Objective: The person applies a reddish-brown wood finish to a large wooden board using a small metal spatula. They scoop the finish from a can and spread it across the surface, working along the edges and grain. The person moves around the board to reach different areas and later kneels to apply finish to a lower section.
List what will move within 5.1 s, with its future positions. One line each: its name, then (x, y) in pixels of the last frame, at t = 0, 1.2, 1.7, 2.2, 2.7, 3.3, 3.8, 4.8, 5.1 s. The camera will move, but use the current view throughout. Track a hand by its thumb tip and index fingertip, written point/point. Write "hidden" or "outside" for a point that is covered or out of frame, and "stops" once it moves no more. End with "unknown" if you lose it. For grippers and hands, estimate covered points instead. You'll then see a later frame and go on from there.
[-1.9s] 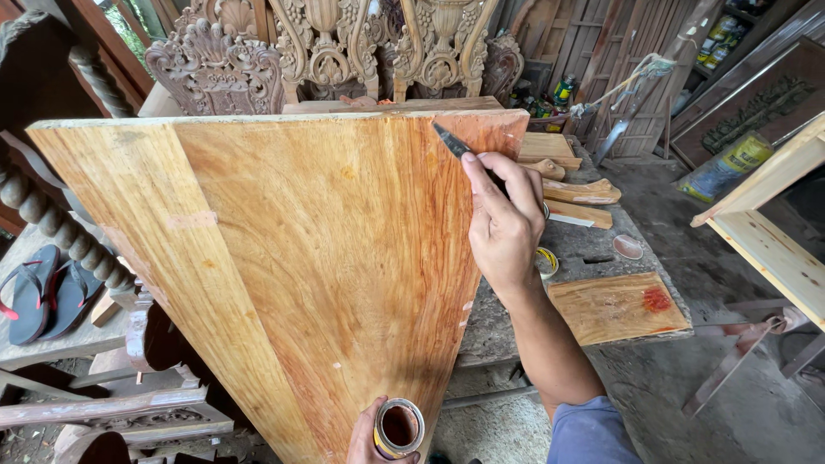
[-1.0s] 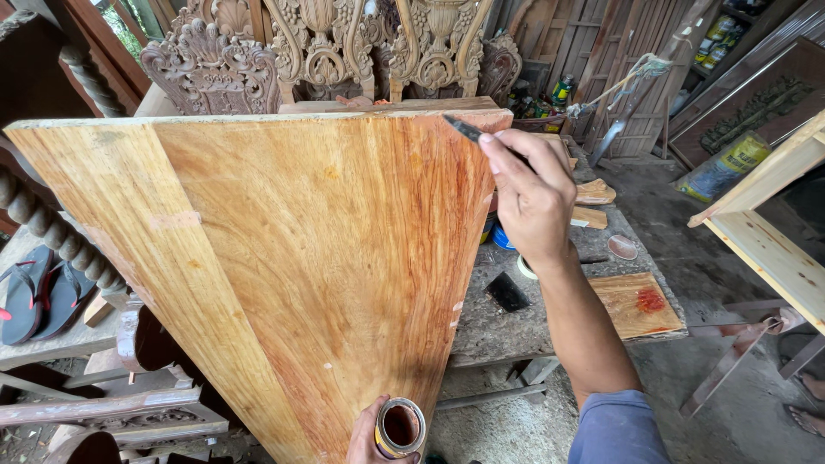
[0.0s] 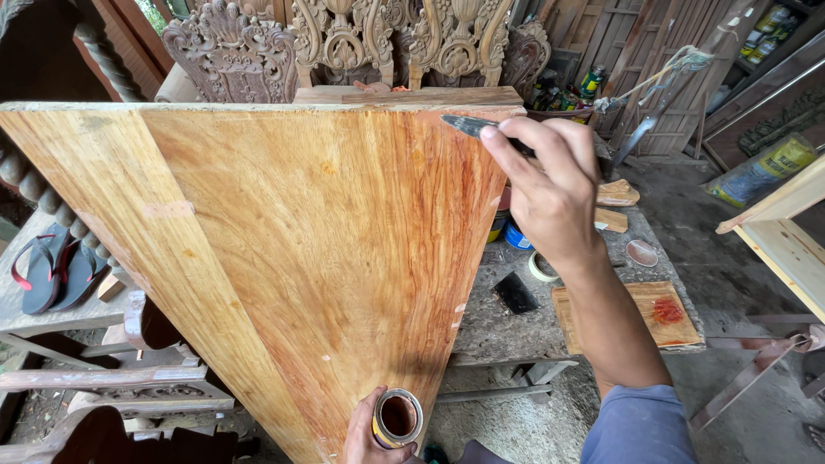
small metal spatula with dark handle: (487, 131) (489, 142) (516, 142) (545, 103) (495, 143) (475, 136) (464, 166) (558, 172) (542, 176)
small open can of reddish-brown finish: (397, 418) (399, 419) (404, 418) (402, 425) (403, 427) (403, 428) (401, 424) (411, 426) (414, 425)
left hand: (410, 446)/(381, 387) (413, 446)/(383, 388) (418, 448)/(389, 387) (416, 453)/(386, 390) (416, 455)/(387, 396) (415, 457)/(387, 392) (414, 453)/(385, 392) (424, 456)/(395, 392) (430, 457)/(399, 391)
right hand: (512, 154)/(482, 134) (513, 163)/(482, 139) (539, 164)/(505, 142) (567, 141)/(542, 115) (516, 174)/(503, 143) (495, 159)/(478, 134) (505, 183)/(488, 160) (549, 187)/(549, 175) (557, 196)/(545, 178)

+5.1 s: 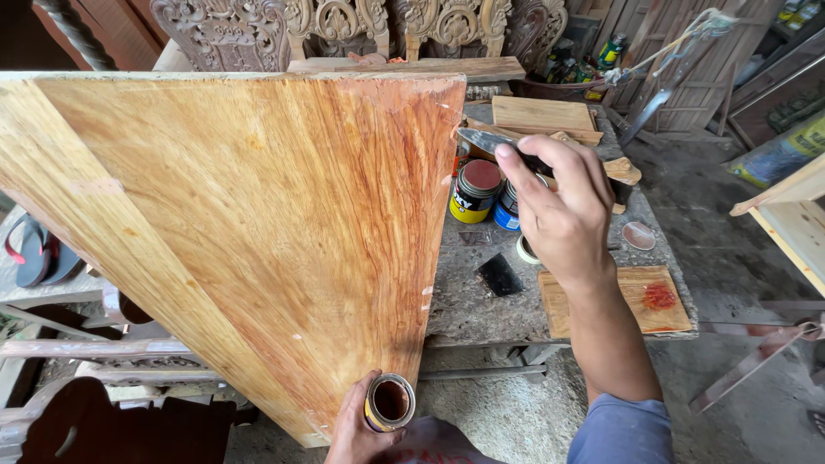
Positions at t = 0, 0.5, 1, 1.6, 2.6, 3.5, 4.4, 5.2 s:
small metal spatula with dark handle: (500, 146) (484, 151) (388, 74) (390, 100) (366, 99) (373, 96) (347, 104) (321, 71)
right hand: (519, 169)/(499, 148) (511, 171)/(484, 148) (430, 100)/(397, 85) (424, 130)/(381, 99) (393, 131)/(355, 95) (395, 135)/(363, 103) (380, 130)/(348, 100) (366, 96)/(347, 64)

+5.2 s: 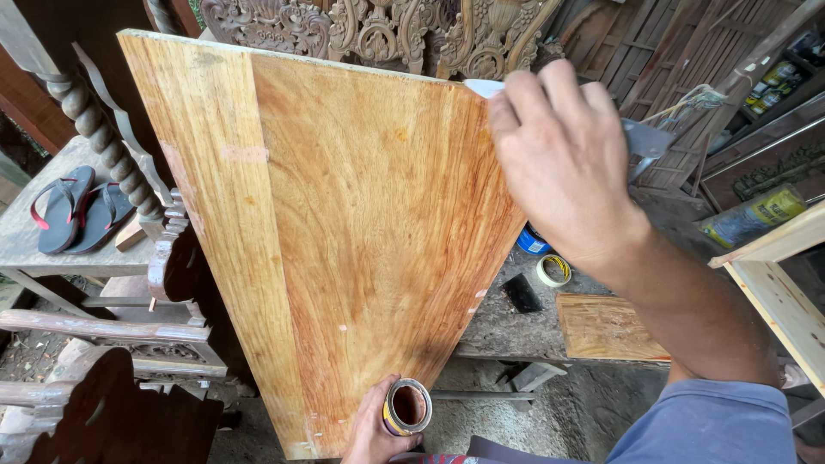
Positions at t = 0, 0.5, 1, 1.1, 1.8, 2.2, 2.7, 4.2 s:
small metal spatula with dark handle: (492, 90) (488, 92) (506, 70) (500, 101) (493, 114) (470, 120) (485, 91) (507, 357)
small open can of reddish-brown finish: (406, 407) (406, 408) (403, 410) (403, 413) (401, 414) (403, 412) (401, 409) (317, 449)
left hand: (419, 440)/(395, 374) (416, 441)/(395, 375) (415, 443)/(391, 377) (414, 444)/(391, 378) (412, 446)/(389, 380) (414, 443)/(390, 380) (414, 440)/(390, 378) outside/(341, 419)
right hand: (525, 115)/(517, 89) (520, 113)/(499, 93) (525, 107)/(505, 88) (518, 126)/(500, 104) (504, 142)/(487, 118) (492, 148)/(472, 119) (506, 127)/(484, 103) (510, 369)/(509, 352)

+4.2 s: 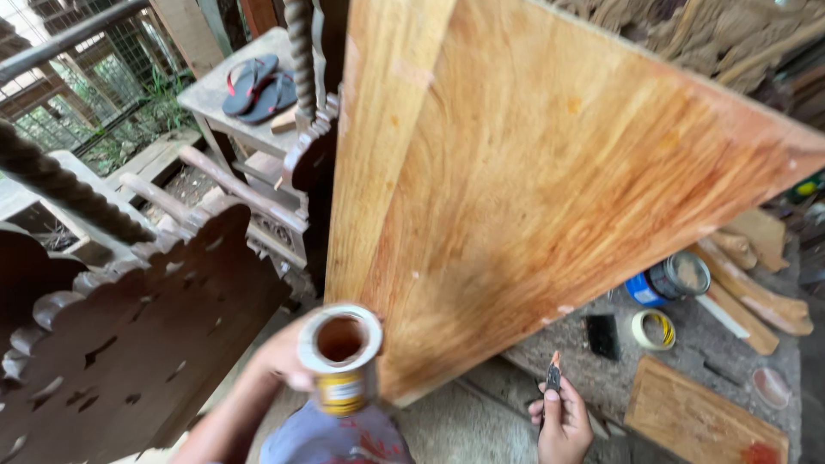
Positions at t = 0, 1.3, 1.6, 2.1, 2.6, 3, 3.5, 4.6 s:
small metal spatula with dark handle: (554, 379) (468, 185) (469, 171) (457, 169) (464, 170) (462, 184) (453, 164) outside
small open can of reddish-brown finish: (340, 357) hidden (118, 230) (305, 220) (335, 227) (338, 222) (344, 222) (351, 225)
left hand: (314, 392)/(371, 344) (5, 272)/(123, 261) (87, 241)/(193, 237) (288, 250)/(329, 180) (324, 256)/(356, 206) (329, 253)/(357, 205) (338, 258)/(357, 206) (348, 258)/(363, 202)
right hand: (552, 393)/(559, 376) (471, 210)/(463, 186) (478, 186)/(465, 162) (465, 189)/(449, 161) (472, 185)/(456, 161) (479, 201)/(459, 175) (460, 193)/(442, 172) (523, 6)/outside

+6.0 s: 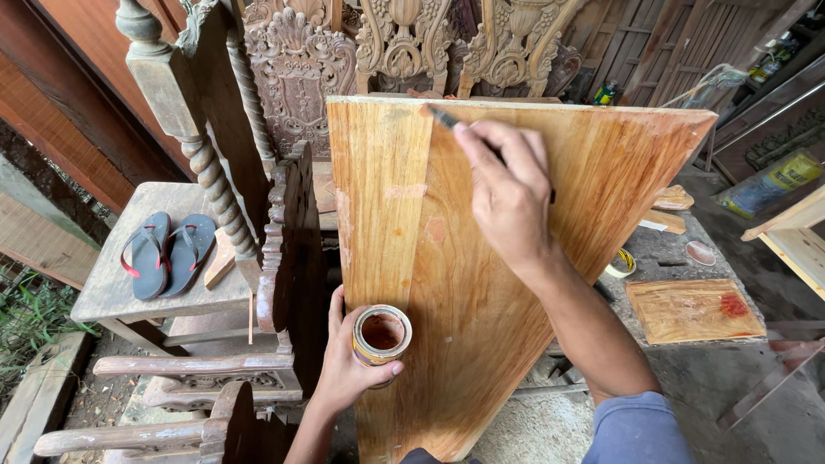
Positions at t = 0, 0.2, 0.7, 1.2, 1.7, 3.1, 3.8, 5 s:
small metal spatula with dark handle: (458, 126) (458, 116) (578, 107) (605, 82) (567, 118) (572, 100) (567, 123) (543, 134)
right hand: (477, 153)/(455, 130) (486, 128)/(454, 119) (609, 128)/(594, 106) (613, 114)/(606, 94) (569, 155)/(575, 125) (621, 120)/(584, 102) (570, 157)/(570, 129) (556, 165)/(551, 136)

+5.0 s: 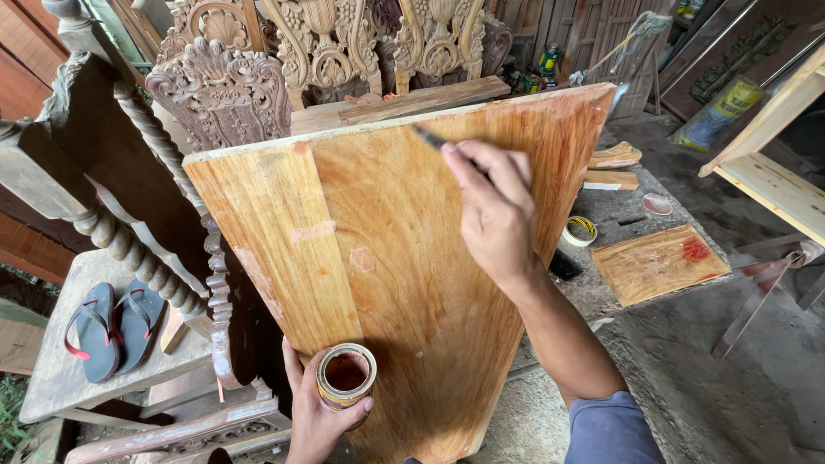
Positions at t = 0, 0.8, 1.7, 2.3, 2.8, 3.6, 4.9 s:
small metal spatula with dark handle: (441, 144) (488, 124) (473, 140) (495, 123) (510, 122) (523, 76) (577, 422)
small open can of reddish-brown finish: (346, 375) (343, 380) (348, 376) (348, 378) (347, 380) (345, 374) (508, 418)
left hand: (370, 399)/(330, 350) (369, 400)/(329, 352) (373, 399)/(336, 350) (372, 401)/(336, 352) (371, 403)/(334, 353) (370, 397)/(333, 350) (528, 453)/(495, 393)
right hand: (464, 171)/(446, 146) (532, 143)/(496, 127) (489, 168)/(479, 139) (515, 157)/(495, 129) (541, 153)/(519, 126) (529, 118)/(517, 95) (589, 445)/(570, 424)

